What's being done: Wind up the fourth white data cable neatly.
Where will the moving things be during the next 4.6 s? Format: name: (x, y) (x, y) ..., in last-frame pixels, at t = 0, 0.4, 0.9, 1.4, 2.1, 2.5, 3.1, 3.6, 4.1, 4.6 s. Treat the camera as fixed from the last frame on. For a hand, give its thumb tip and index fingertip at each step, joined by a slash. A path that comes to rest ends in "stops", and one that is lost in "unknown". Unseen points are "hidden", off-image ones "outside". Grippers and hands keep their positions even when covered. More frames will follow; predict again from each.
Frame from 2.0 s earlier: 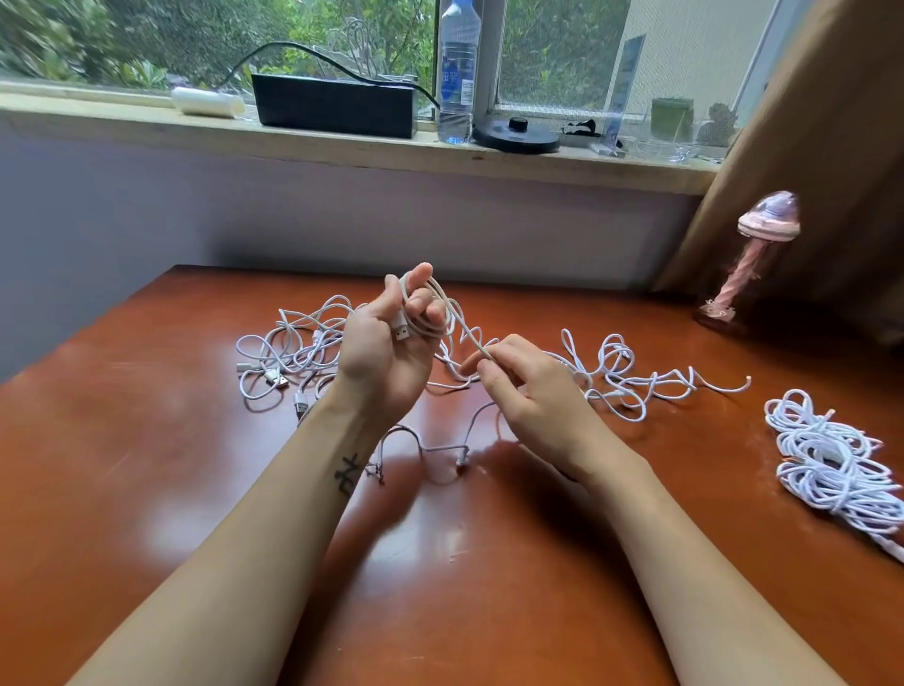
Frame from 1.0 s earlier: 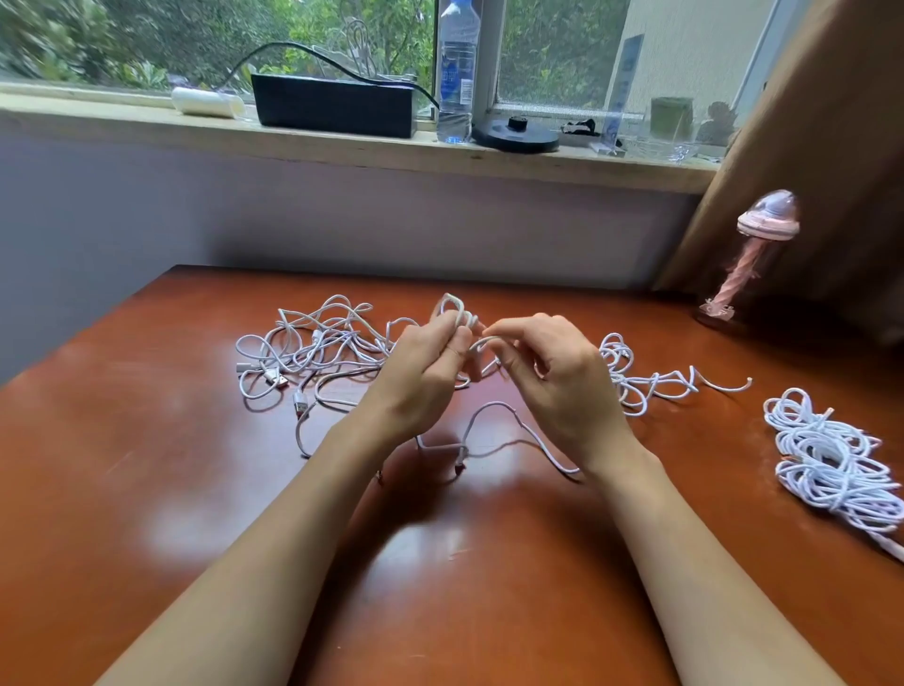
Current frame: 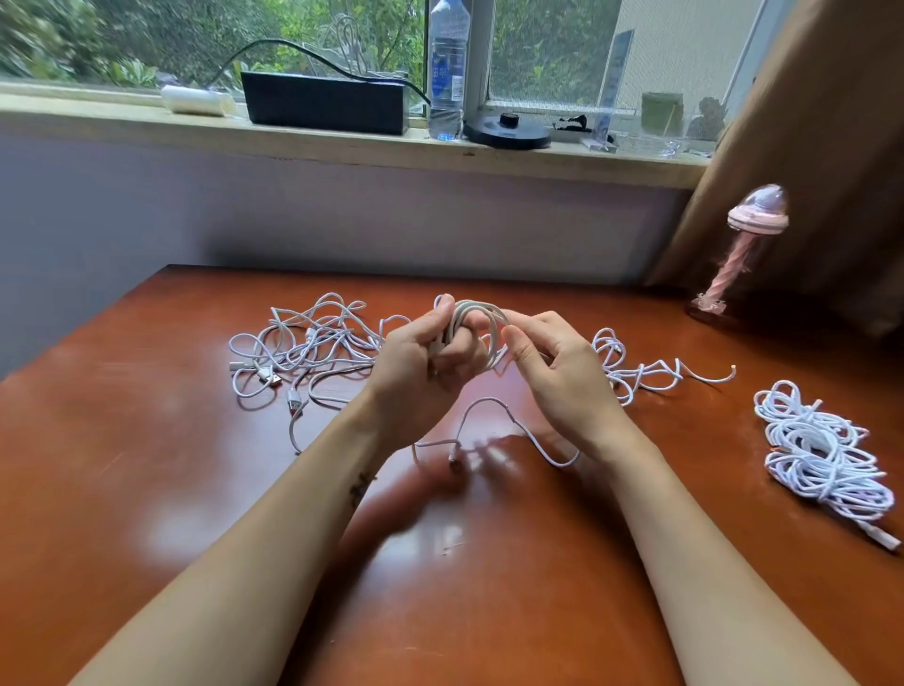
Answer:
white data cable: (473, 325) (468, 323) (455, 308) (431, 289) (481, 326) (462, 311) (465, 300) (444, 307) (437, 305) (471, 316)
left hand: (453, 297)/(483, 330) (453, 294)/(493, 308) (435, 286)/(457, 299) (430, 278)/(453, 288) (484, 327)/(479, 361) (455, 296)/(472, 326) (439, 279)/(455, 318) (431, 286)/(449, 329) (420, 284)/(435, 322) (467, 312)/(475, 334)
right hand: (507, 331)/(494, 315) (501, 346)/(482, 316) (494, 346)/(476, 346) (490, 353)/(475, 343) (518, 325)/(521, 300) (513, 321)/(512, 327) (508, 335)/(503, 327) (537, 313)/(543, 316) (516, 320)/(531, 327) (519, 329)/(529, 333)

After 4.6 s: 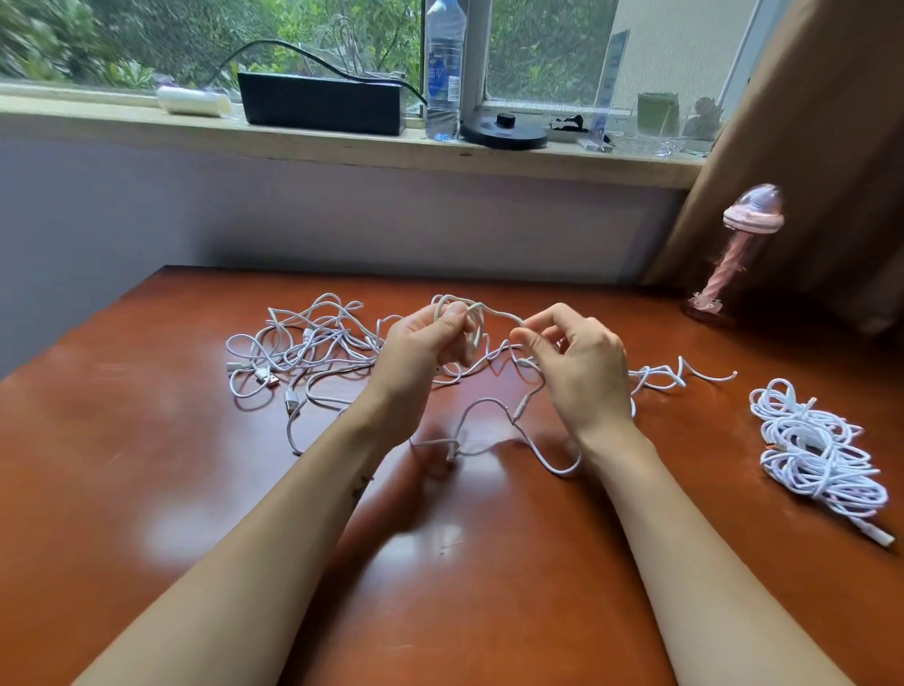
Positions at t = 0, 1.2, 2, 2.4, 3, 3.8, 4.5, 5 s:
white data cable: (468, 315) (441, 317) (420, 318) (436, 319) (458, 313) (416, 297) (467, 310) (467, 318)
left hand: (463, 311)/(471, 333) (427, 297)/(447, 303) (401, 292)/(426, 294) (407, 295)/(435, 303) (429, 291)/(446, 308) (398, 284)/(417, 289) (460, 306)/(474, 320) (455, 299)/(472, 316)
right hand: (515, 328)/(525, 332) (441, 356)/(444, 360) (475, 380)/(479, 381) (476, 373)/(480, 368) (484, 356)/(472, 333) (527, 348)/(506, 350) (540, 321)/(536, 318) (539, 308)/(509, 325)

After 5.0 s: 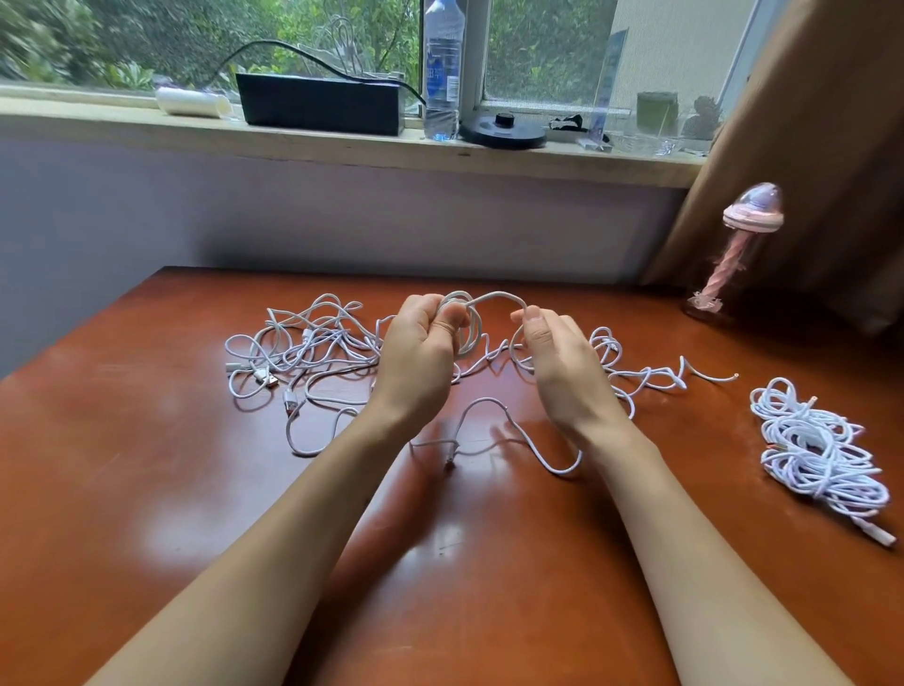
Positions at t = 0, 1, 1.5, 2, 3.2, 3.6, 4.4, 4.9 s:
white data cable: (466, 318) (481, 352) (486, 338) (485, 320) (484, 312) (471, 298) (479, 324) (474, 334)
left hand: (454, 299)/(472, 316) (473, 336)/(478, 355) (480, 324)/(481, 319) (468, 316)/(486, 304) (460, 309)/(482, 306) (453, 296)/(472, 294) (453, 318)/(468, 300) (449, 327)/(468, 312)
right hand: (539, 308)/(509, 325) (490, 349)/(488, 337) (499, 333)/(497, 326) (508, 319)/(506, 314) (512, 317)/(492, 313) (470, 356)/(462, 332) (472, 373)/(471, 381) (461, 364)/(462, 369)

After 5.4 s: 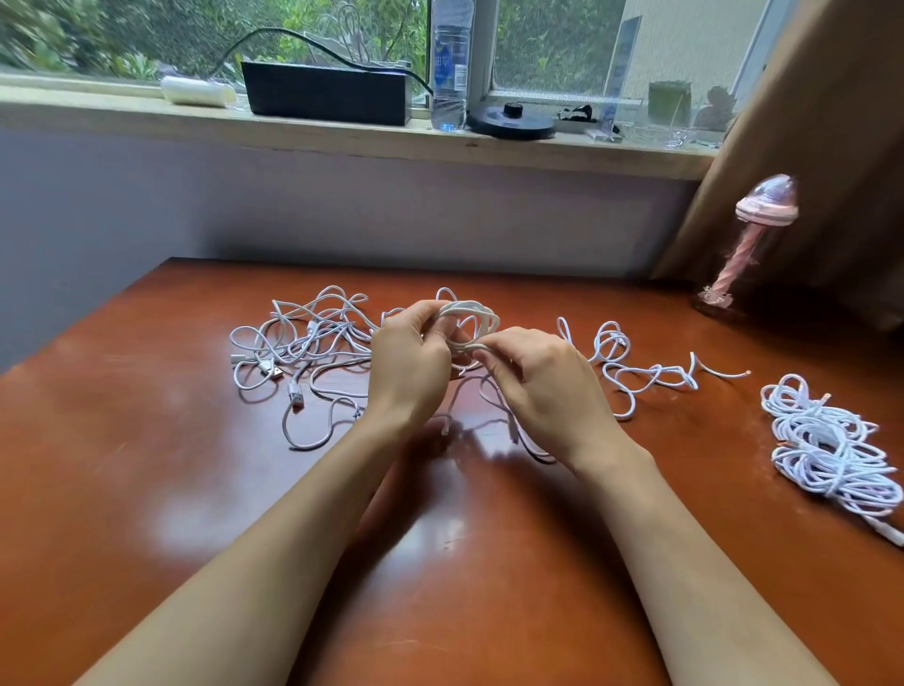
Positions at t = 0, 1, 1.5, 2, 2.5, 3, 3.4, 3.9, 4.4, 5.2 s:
white data cable: (469, 324) (464, 318) (480, 318) (480, 319) (470, 308) (481, 311) (481, 327) (471, 343) (493, 355) (497, 346)
left hand: (448, 317)/(465, 317) (442, 314)/(461, 316) (460, 316)/(479, 319) (457, 315)/(476, 317) (448, 311)/(470, 313) (463, 313)/(485, 311) (460, 319)/(480, 317) (456, 329)/(457, 333) (476, 339)/(495, 336) (478, 325)/(475, 315)
right hand: (480, 351)/(475, 352) (486, 356)/(479, 354) (475, 359)/(474, 362) (478, 357)/(475, 368) (497, 339)/(498, 356) (490, 346)/(486, 349) (483, 380)/(482, 356) (500, 354)/(491, 363) (508, 326)/(505, 339) (489, 363)/(510, 312)

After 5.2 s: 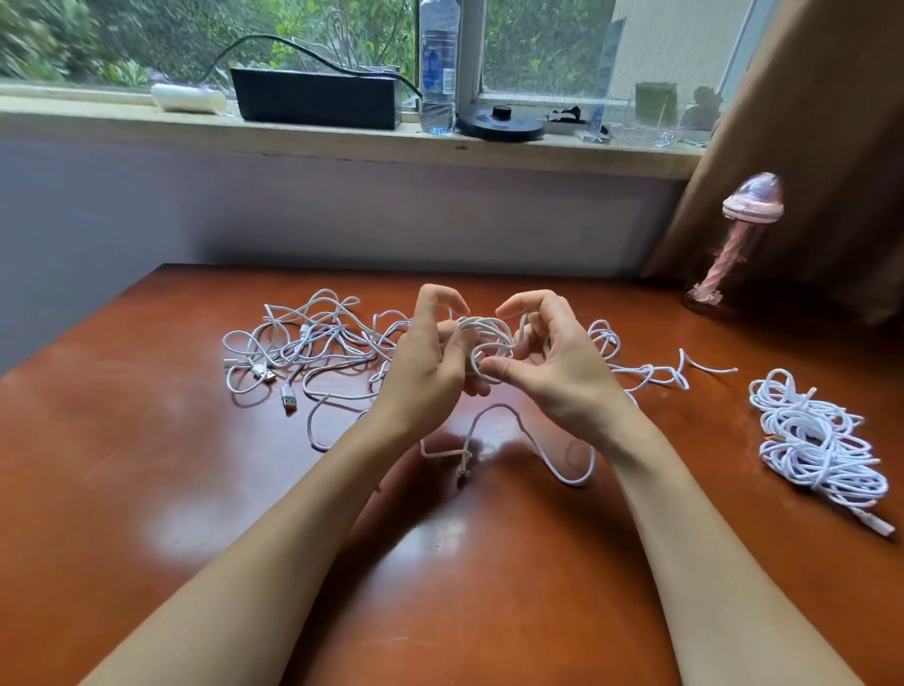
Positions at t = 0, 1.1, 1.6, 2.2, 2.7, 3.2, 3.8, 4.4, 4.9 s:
white data cable: (486, 345) (490, 354) (509, 364) (506, 329) (476, 317) (460, 314) (475, 327) (482, 341) (476, 345)
left hand: (467, 325)/(464, 315) (479, 359)/(497, 334) (484, 372)/(505, 346) (492, 348)/(501, 313) (464, 326)/(458, 301) (447, 315)/(438, 298) (461, 330)/(476, 281) (469, 346)/(486, 315) (472, 343)/(472, 323)
right hand: (479, 362)/(498, 312) (511, 329)/(514, 325) (523, 307)/(538, 312) (531, 312)/(518, 327) (486, 347)/(474, 362) (475, 350)/(465, 359) (477, 345)/(486, 362) (482, 360)/(497, 375) (477, 359)/(501, 318)

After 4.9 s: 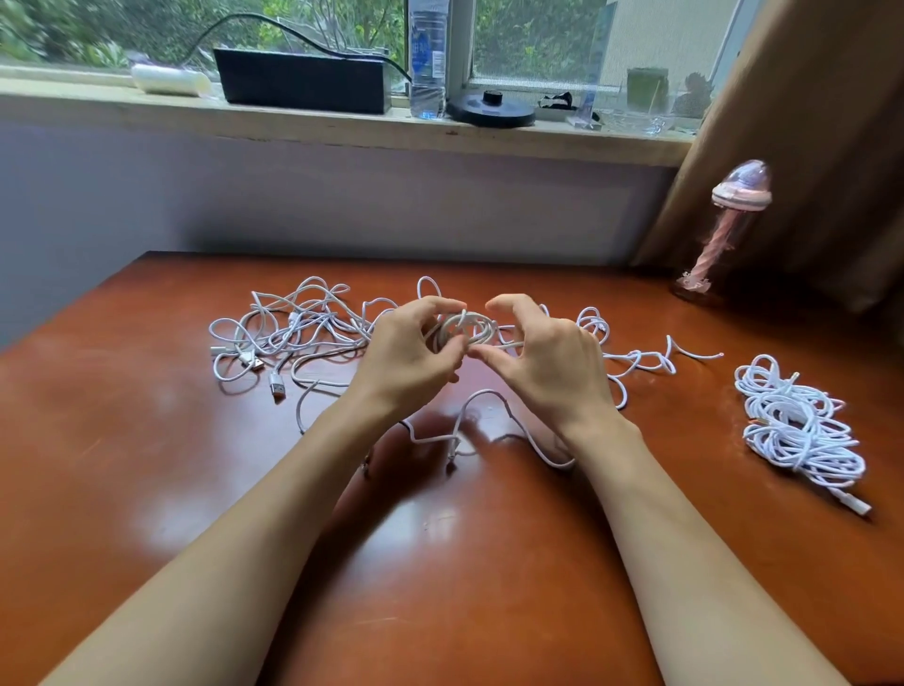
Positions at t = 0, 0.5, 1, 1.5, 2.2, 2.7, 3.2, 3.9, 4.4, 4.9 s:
white data cable: (465, 331) (457, 329) (457, 324) (468, 327) (460, 318) (467, 335) (476, 346) (486, 345) (478, 341) (472, 339)
left hand: (462, 329)/(461, 309) (460, 341)/(455, 317) (462, 329)/(454, 307) (473, 347)/(475, 296) (466, 336)/(460, 294) (475, 348)/(492, 333) (457, 364)/(492, 336) (458, 354)/(472, 305) (456, 346)/(458, 301) (449, 344)/(451, 304)
right hand: (466, 346)/(490, 304) (461, 339)/(477, 307) (471, 341)/(482, 342) (484, 333)/(493, 329) (483, 335)/(479, 327) (482, 322)/(467, 319) (484, 317)/(470, 307) (488, 317)/(498, 281) (489, 311)/(477, 316) (494, 323)/(473, 320)

